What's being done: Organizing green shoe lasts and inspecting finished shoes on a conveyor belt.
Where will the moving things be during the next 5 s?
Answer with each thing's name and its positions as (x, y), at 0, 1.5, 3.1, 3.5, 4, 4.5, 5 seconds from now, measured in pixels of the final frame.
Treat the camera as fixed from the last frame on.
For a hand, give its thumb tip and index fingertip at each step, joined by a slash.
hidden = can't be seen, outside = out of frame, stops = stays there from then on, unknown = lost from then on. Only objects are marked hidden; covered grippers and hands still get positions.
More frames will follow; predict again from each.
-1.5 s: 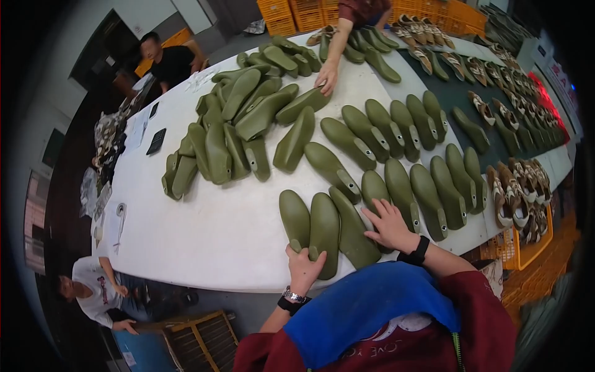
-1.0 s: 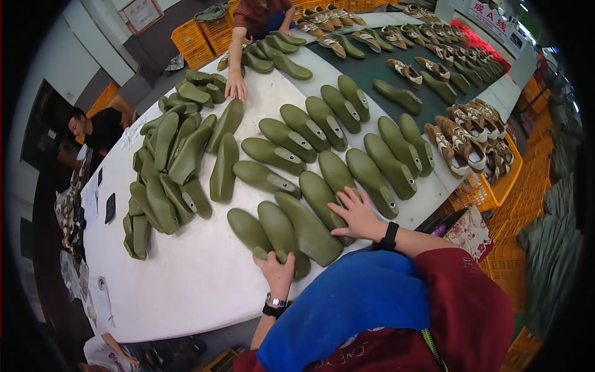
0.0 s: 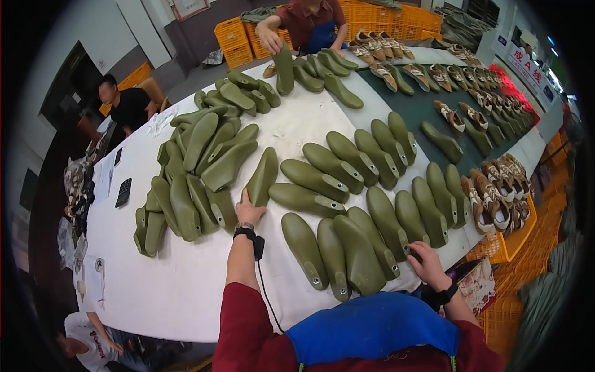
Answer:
green shoe last: (261, 178) (273, 131) stops
green shoe last: (222, 206) (222, 206) (201, 203) (217, 222) (235, 295) (439, 248) (416, 217)
left hand: (265, 210)/(244, 190) (249, 152)/(236, 142) (209, 171)/(199, 164) (225, 229)/(205, 224) (231, 303)/(241, 288) (450, 255)/(443, 231) (420, 240)/(408, 219)
right hand: (410, 259)/(411, 247) (404, 242)/(413, 245) (401, 237)/(410, 241) (395, 237)/(405, 240) (394, 256)/(391, 249) (471, 255)/(456, 267) (440, 244)/(438, 229)

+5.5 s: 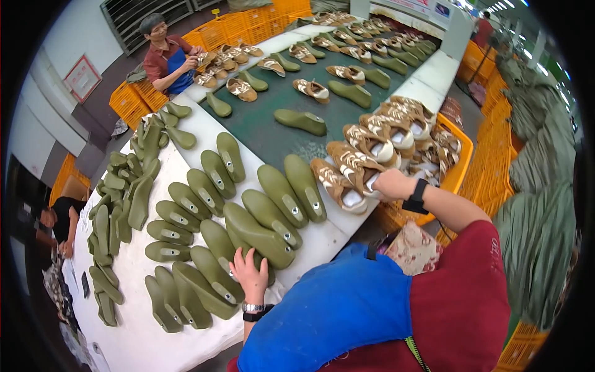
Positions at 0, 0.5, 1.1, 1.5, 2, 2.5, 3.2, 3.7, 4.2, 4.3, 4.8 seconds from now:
green shoe last: (300, 121) (300, 121) (300, 121) (299, 114) (315, 121) (329, 117) stops
green shoe last: (305, 187) (305, 187) (305, 187) (305, 187) (305, 187) (298, 183) (278, 144) (287, 143) stops
brown and white sneaker: (358, 167) (283, 121) (281, 117) (288, 103) stops
brown and white sneaker: (337, 184) (337, 184) (337, 184) (337, 184) (337, 184) (337, 184) (337, 184) (337, 184) (333, 182) (336, 185) (300, 170)
left hand: (263, 262)/(250, 251) (246, 260)/(233, 256) (247, 268)/(233, 264) (247, 268)/(233, 265) (243, 261)/(231, 259) (248, 258)/(235, 254) (250, 257)/(238, 253) (249, 256)/(238, 252) (246, 260)/(234, 254) stops
right hand: (379, 197)/(378, 187) (292, 130)/(291, 125) (287, 135)/(288, 135) (304, 122)/(302, 116) (325, 128)/(317, 119) (306, 217)/(297, 204) (291, 149)/(288, 148) (302, 154)/(295, 151) (351, 193)/(345, 189) (357, 215)/(349, 205) (317, 165)/(311, 166)

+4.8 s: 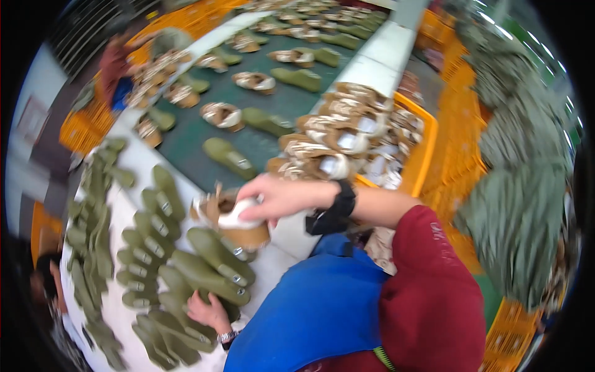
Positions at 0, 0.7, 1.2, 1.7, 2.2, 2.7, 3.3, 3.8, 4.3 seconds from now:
brown and white sneaker: (231, 217) (182, 156) (184, 154) (181, 154) (182, 151) (203, 243) (223, 233) (231, 222) (234, 223)
left hand: (211, 295)/(197, 291) (219, 299)/(205, 295) (213, 295)/(201, 292) (214, 296)/(200, 293) (212, 301)/(200, 299) (204, 263)/(185, 246) (209, 259)/(202, 252) (212, 250)/(203, 235) (217, 250)/(216, 235)
right hand: (244, 217)/(241, 212) (196, 166)/(189, 160) (242, 158)/(239, 152) (198, 164)/(199, 164) (186, 175)/(186, 173) (238, 280)/(240, 278) (236, 241)/(216, 237) (245, 238)/(237, 241) (240, 210)/(233, 198)

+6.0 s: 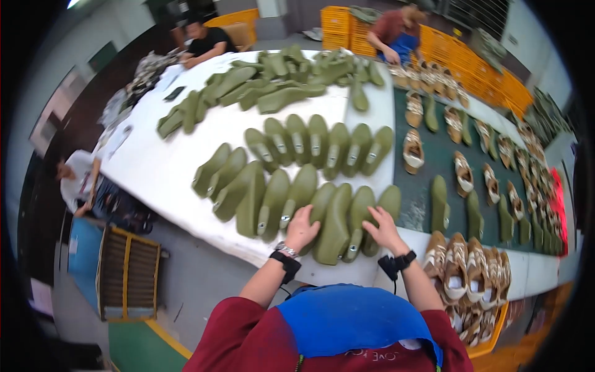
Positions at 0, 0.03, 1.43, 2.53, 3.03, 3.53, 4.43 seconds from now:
green shoe last: (336, 225) (333, 225) (404, 231) stops
green shoe last: (385, 216) (383, 216) (410, 214) (412, 215) (410, 217) (411, 217) (405, 190)
green shoe last: (359, 222) (357, 223) (412, 229) stops
green shoe last: (320, 206) (319, 206) (342, 206) stops
left hand: (316, 223)/(310, 207) (316, 225)/(309, 207) (360, 235)/(360, 210) (356, 232)/(358, 218) stops
right hand: (366, 225)/(371, 208) (359, 229)/(365, 212) (391, 233)/(394, 220) (391, 237)/(394, 223) (387, 236)/(391, 222) (389, 236)/(393, 222) (397, 211)/(403, 192)

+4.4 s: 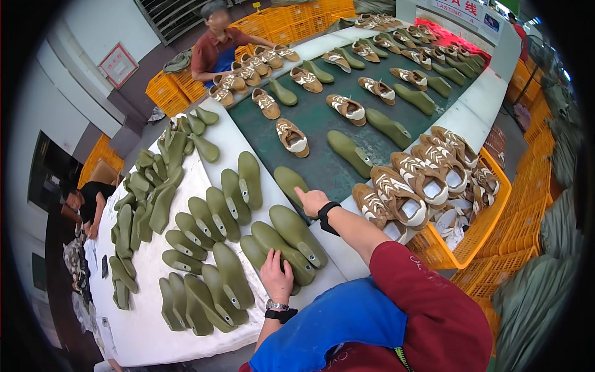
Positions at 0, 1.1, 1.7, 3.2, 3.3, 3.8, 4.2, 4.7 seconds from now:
green shoe last: (294, 189) (311, 185) stops
brown and white sneaker: (377, 212) (350, 219) (309, 233) (318, 234) (319, 233) (319, 246) (322, 243) (329, 237)
left hand: (286, 263)/(279, 252) (283, 261)/(275, 248) (306, 253)/(282, 223) (263, 230)/(274, 223) (262, 229)/(275, 221) (298, 258)/(288, 245) (298, 259)/(287, 247) (304, 255)/(292, 244)
right hand: (309, 205)/(298, 187) (375, 232)/(369, 234) (341, 252)/(339, 229) (369, 215)/(358, 227) (370, 217)/(358, 227) (337, 262)/(344, 259) (334, 269)/(340, 262) (345, 276)/(344, 268)

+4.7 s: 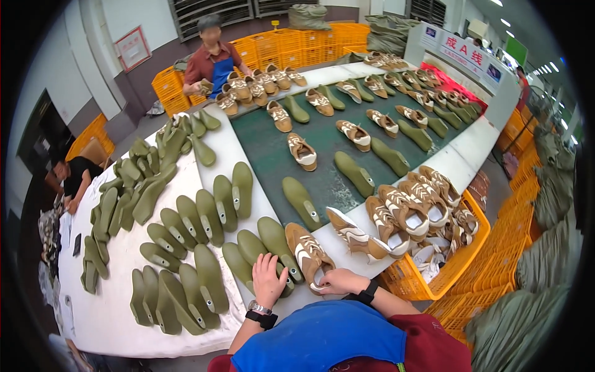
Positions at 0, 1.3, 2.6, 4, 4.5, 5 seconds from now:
brown and white sneaker: (310, 257) (310, 256) (276, 182) (276, 174) stops
brown and white sneaker: (358, 234) (358, 234) (358, 234) (317, 268) (308, 270) (326, 250)
left hand: (285, 270)/(274, 258) (287, 270)/(276, 258) (286, 273)/(275, 260) (270, 266)/(263, 255) (274, 253)/(275, 248) (328, 263)/(319, 251)
right hand: (321, 294)/(322, 287) (322, 294)/(325, 285) (277, 196)/(276, 192) (337, 276)/(326, 265) (335, 275)/(323, 264) (351, 259)/(339, 250)

